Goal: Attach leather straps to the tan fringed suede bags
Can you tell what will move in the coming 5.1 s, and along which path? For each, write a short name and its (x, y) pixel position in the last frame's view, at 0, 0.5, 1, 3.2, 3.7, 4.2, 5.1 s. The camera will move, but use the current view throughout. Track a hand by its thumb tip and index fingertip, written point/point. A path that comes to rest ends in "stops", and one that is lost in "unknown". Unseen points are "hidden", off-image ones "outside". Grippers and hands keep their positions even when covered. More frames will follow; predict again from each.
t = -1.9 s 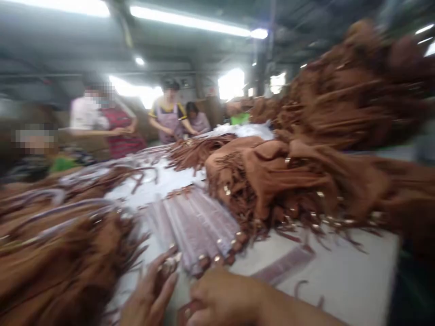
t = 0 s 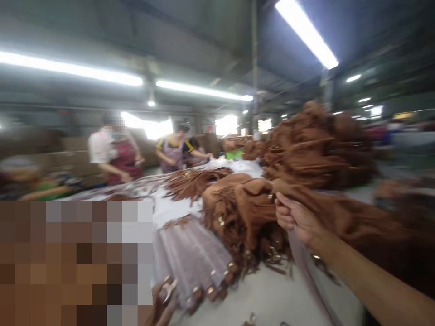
plastic-wrapped brown leather strap: (307, 270) (226, 309) (230, 286) hidden hidden (247, 270) (238, 279)
right hand: (276, 189)/(278, 202) outside (162, 287)/(170, 286) unknown

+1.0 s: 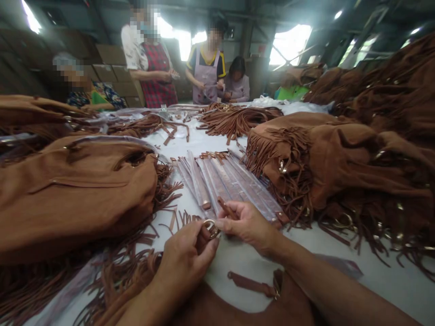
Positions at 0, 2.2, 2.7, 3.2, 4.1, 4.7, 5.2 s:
tan fringed suede bag: (214, 308) hidden hidden outside outside outside outside
plastic-wrapped brown leather strap: (330, 265) hidden hidden (335, 244) (327, 253) (333, 254) (326, 249)

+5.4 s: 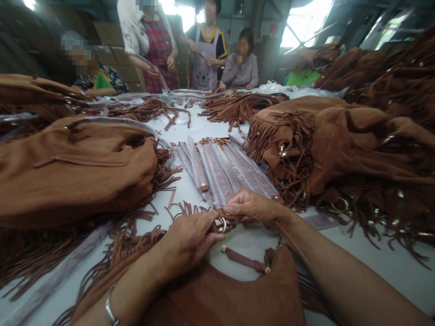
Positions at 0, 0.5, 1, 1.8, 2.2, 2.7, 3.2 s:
tan fringed suede bag: (214, 295) (213, 299) (214, 298) (214, 310) (212, 301) (220, 295) (222, 294)
plastic-wrapped brown leather strap: (316, 221) (309, 216) (314, 217) (311, 216) (304, 217) (312, 216) (315, 215)
left hand: (219, 235)/(222, 222) (219, 237)/(222, 225) (225, 252)/(222, 239) (227, 263)/(212, 252) (223, 251)/(208, 240) (216, 234)/(217, 223) (216, 235)/(219, 214)
right hand: (225, 208)/(236, 220) (229, 222)/(235, 231) (228, 225)/(233, 231) (236, 241)/(239, 250) (227, 237)/(232, 249) (230, 222)/(233, 236) (224, 222)/(231, 236)

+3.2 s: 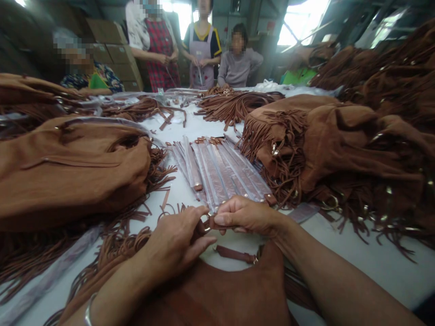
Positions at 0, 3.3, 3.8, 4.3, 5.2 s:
tan fringed suede bag: (211, 292) (150, 284) (79, 278) (92, 310) (78, 310)
plastic-wrapped brown leather strap: (302, 213) (230, 173) (231, 184) (233, 197) (215, 197)
left hand: (207, 234)/(210, 213) (253, 251)/(232, 228) (177, 303)/(181, 297) (238, 319)/(223, 291) (187, 256)/(205, 272)
right hand: (214, 221)/(222, 235) (223, 211)/(215, 211) unknown

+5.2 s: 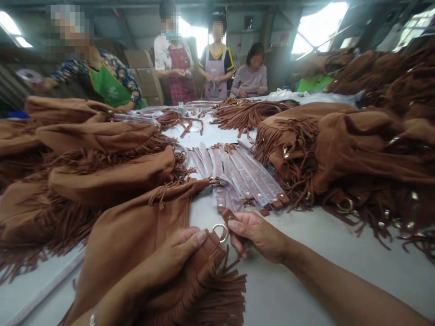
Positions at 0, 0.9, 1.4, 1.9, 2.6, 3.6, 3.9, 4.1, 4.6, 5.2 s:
tan fringed suede bag: (143, 254) (149, 244) (146, 250) (123, 279) (136, 272) (136, 281) (133, 278) (134, 276) (137, 276) (132, 278)
plastic-wrapped brown leather strap: (232, 190) (239, 198) (237, 199) (235, 200) (240, 199) (243, 204) (241, 202) (244, 205) (256, 208) (253, 214)
left hand: (211, 231)/(225, 247) (218, 252)/(204, 266) (218, 244)/(215, 243) (230, 264)/(215, 249) (226, 251)/(218, 243) (224, 257)/(214, 238) (227, 251)/(219, 245) (230, 247)/(218, 245) (229, 253)/(223, 255) (228, 258)/(225, 255)
right hand: (229, 221)/(231, 235) (223, 243)/(228, 250) unknown

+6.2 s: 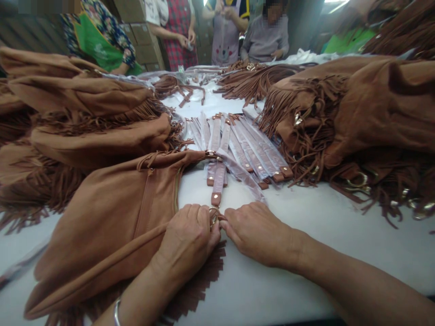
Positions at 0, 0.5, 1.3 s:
plastic-wrapped brown leather strap: (247, 179) (247, 178) (236, 177)
left hand: (214, 221)/(211, 223) (217, 222)/(212, 220) (218, 233)/(214, 230)
right hand: (225, 222)/(232, 228) (225, 220)/(234, 226) (223, 236)/(239, 237)

